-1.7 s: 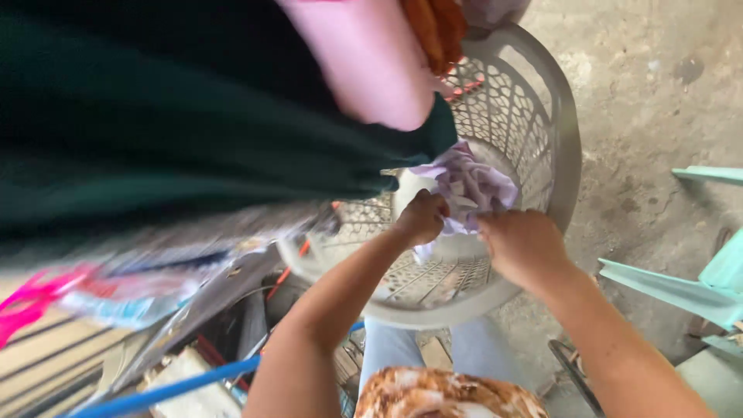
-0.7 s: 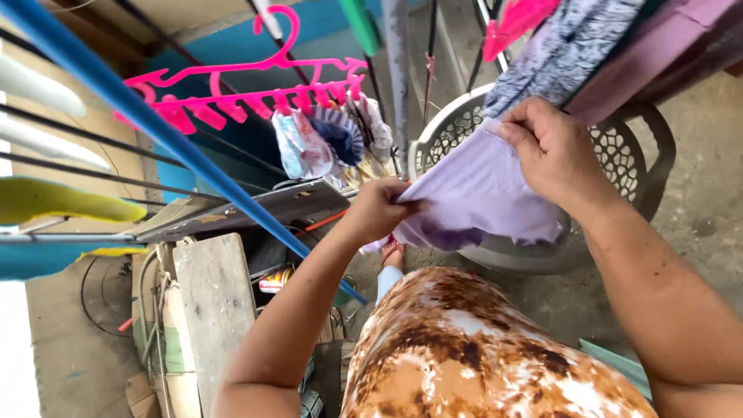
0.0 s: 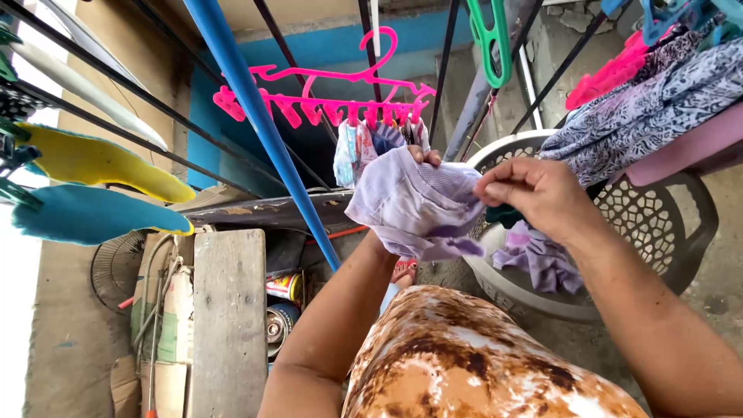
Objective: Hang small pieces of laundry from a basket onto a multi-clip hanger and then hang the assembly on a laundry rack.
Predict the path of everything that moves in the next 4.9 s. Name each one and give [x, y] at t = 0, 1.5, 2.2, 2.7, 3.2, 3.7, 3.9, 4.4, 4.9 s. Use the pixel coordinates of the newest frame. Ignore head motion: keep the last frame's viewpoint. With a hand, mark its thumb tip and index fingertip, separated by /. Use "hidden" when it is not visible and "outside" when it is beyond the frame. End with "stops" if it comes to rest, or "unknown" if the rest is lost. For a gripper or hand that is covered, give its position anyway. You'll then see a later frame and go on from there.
pink multi-clip hanger: [327, 98] [327, 98] [327, 98] [332, 110] [334, 115] [326, 112] stops
small lavender garment: [412, 203] [375, 207] [311, 204] [311, 165] [321, 164] [292, 155] stops
pale lilac garment with red trim: hidden hidden hidden hidden hidden [267, 182] [257, 202] [343, 197] [382, 188]
left hand: [405, 165]/[418, 159] [399, 206]/[400, 195] [348, 180]/[355, 178] [339, 162]/[342, 169] [345, 153]/[340, 153] [345, 174]/[331, 177] [347, 175]/[339, 168] [364, 189]/[374, 196] [360, 167]/[352, 164]
right hand: [490, 191]/[481, 185] [441, 181]/[436, 174] [355, 143]/[344, 105] [336, 126]/[335, 115] [335, 129]/[339, 127] [350, 138]/[338, 107] [362, 156]/[359, 143] [420, 161]/[427, 167] [415, 174]/[407, 170]

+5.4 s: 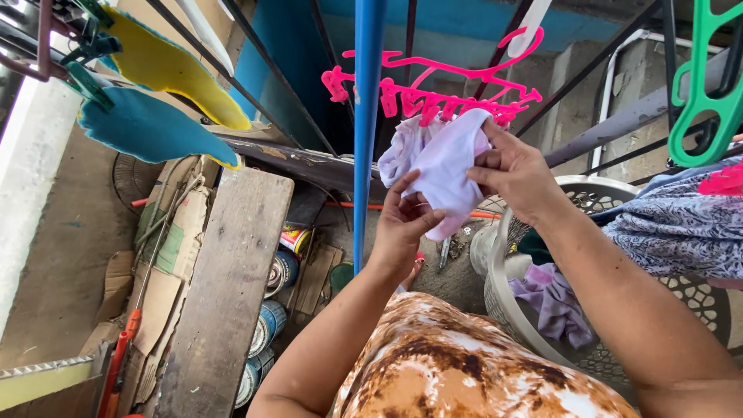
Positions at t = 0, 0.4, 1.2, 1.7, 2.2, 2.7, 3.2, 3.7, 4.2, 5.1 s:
pink multi-clip hanger: [432, 91] [432, 91] [432, 103] [439, 116] [439, 110] [435, 103] stops
long blue pole: [365, 128] [365, 128] [365, 128] [365, 128] [384, 105] [302, 127] [242, 162] [132, 105] stops
pale lilac garment with red trim: [450, 172] [440, 188] [426, 185] [438, 188] [389, 143] stops
pale pinkish-lilac garment: [553, 302] [553, 302] [553, 302] [553, 302] [553, 302] [553, 302] [553, 302] [553, 302] [550, 296] [620, 300]
left hand: [440, 216]/[418, 175] [416, 177]/[409, 177] [406, 164]/[403, 162] [419, 155]/[415, 145] [384, 175]/[357, 161] [329, 174]/[299, 157] [264, 164]/[237, 151] [478, 259]/[487, 227] [538, 303]/[560, 267] [655, 279]/[664, 265]
right hand: [470, 175]/[472, 121] [455, 162]/[461, 142] [419, 130]/[413, 117] [420, 131]/[424, 125] [435, 126]/[438, 108] [331, 178]/[317, 105] [406, 196]/[395, 169] [550, 290]/[548, 276] [560, 298]/[559, 291] [621, 358]/[637, 305]

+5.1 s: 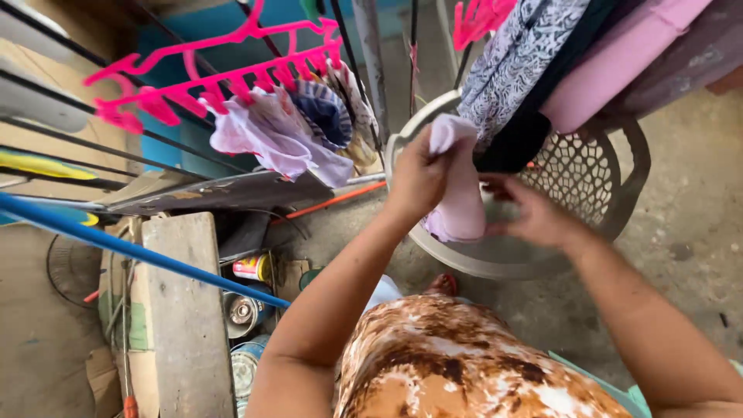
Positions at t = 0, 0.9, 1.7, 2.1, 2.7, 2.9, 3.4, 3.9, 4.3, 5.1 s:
pink multi-clip hanger: [221, 75] [221, 75] [221, 75] [221, 75] [213, 79] [218, 79] [225, 84] [210, 97] [203, 102] [196, 99]
pale pinkish-lilac garment: [455, 180] [254, 219] [239, 208] [212, 206] [238, 175] [236, 174] [227, 174] [204, 179] [162, 190] [186, 192]
left hand: [461, 146]/[463, 130] [20, 212]/[18, 204] [161, 209]/[163, 188] [199, 184]/[201, 173] [212, 147]/[221, 140] [217, 147]/[221, 140] [207, 141]/[209, 135] [152, 183]/[150, 168] [103, 226]/[113, 209] [163, 218]/[158, 204]
right hand: [485, 232]/[477, 178] [357, 197]/[357, 183] [269, 179]/[272, 172] [207, 158]/[197, 139] [191, 113]/[175, 94] [193, 110]/[186, 95] [203, 112]/[196, 99] [195, 132]/[181, 119] [217, 192]/[203, 177] [170, 135]/[165, 122]

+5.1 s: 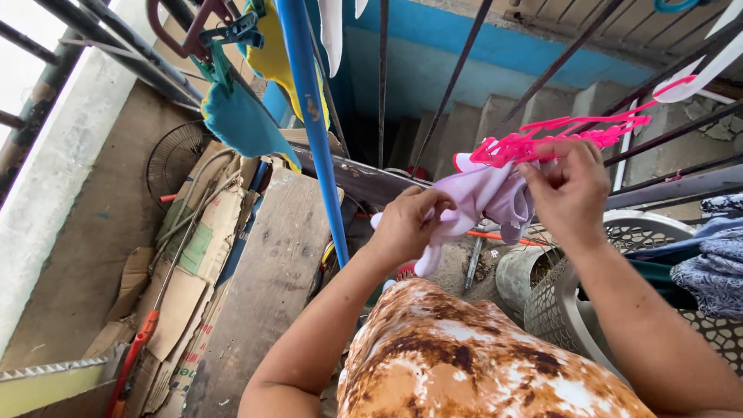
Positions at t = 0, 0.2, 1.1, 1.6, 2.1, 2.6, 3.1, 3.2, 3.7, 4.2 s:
pink multi-clip hanger: [560, 139] [559, 135] [565, 138] [567, 134] [568, 144] [571, 137] [571, 137] [571, 137] [575, 134] [585, 127]
pale pinkish-lilac garment: [462, 203] [471, 189] [481, 196] [487, 185] [464, 192] [465, 190] [480, 199] [479, 196] [462, 184] [475, 184]
left hand: [445, 222]/[447, 206] [451, 191]/[442, 188] [470, 176]/[467, 175] [476, 172]/[476, 170] [410, 163]/[414, 150] [478, 221]/[463, 169] [420, 206]/[432, 193] [424, 198]/[431, 191] [437, 174]/[446, 178] [461, 179]/[462, 176]
right hand: [526, 162]/[544, 153] [504, 168]/[510, 120] [514, 156]/[504, 148] [512, 154]/[502, 145] [528, 166]/[544, 146] [469, 221]/[468, 206] [516, 195]/[522, 197] [512, 195]/[528, 191] [494, 169]/[479, 149] [486, 168]/[494, 151]

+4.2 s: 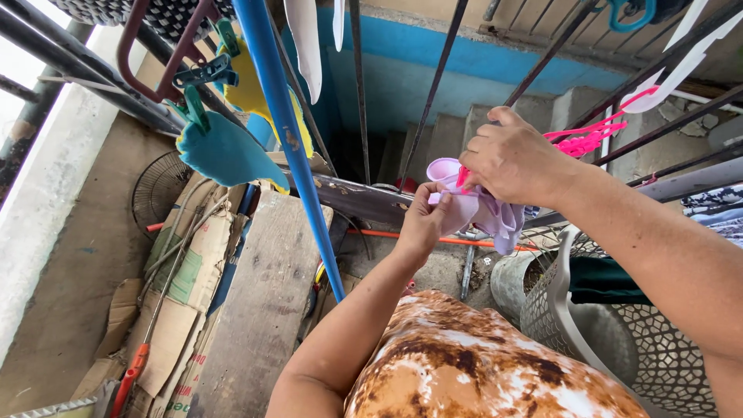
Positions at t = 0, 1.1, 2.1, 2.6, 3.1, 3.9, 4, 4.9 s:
pink multi-clip hanger: [557, 142] [533, 155] [695, 129] [543, 202] [454, 258] [444, 377] [455, 417] outside
long blue pole: [293, 145] [293, 145] [293, 145] [293, 145] [293, 145] [401, 193] [496, 258] hidden
small lavender garment: [506, 226] [506, 226] [506, 226] [506, 226] [413, 336] outside outside hidden
pale lilac garment with red trim: [465, 171] [465, 171] hidden hidden hidden hidden hidden outside
pale pinkish-lilac garment: [456, 203] [614, 155] [614, 155] [614, 155] [325, 272] [353, 399] outside outside
left hand: [447, 195]/[447, 191] [487, 175]/[485, 147] outside [589, 200]/[630, 165] [433, 250]/[438, 251] [418, 374]/[416, 370] [432, 413]/[432, 409] outside
right hand: [468, 185]/[474, 168] [586, 136]/[594, 127] [677, 161]/[672, 159] [585, 223]/[584, 215] [506, 253]/[483, 249] [379, 211]/[378, 203] [427, 229]/[424, 220] outside

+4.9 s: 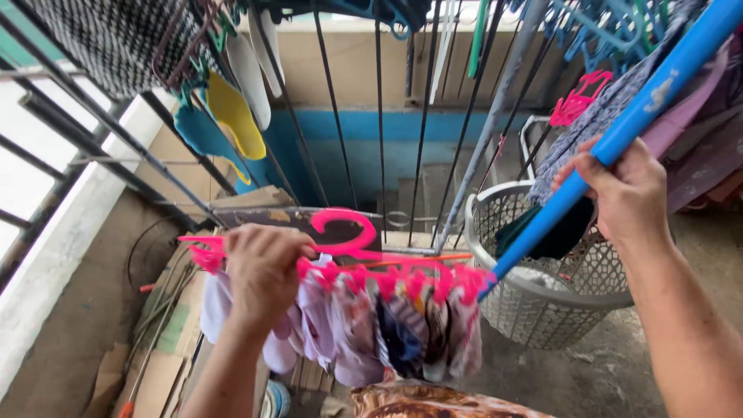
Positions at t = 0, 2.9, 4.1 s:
long blue pole: [609, 149] outside hidden
small lavender garment: [318, 319] outside hidden
pale lilac garment with red trim: [290, 319] outside hidden
pale pinkish-lilac garment: [226, 308] outside hidden
right hand: [577, 160]/[582, 151] [632, 281]/[578, 278] unknown

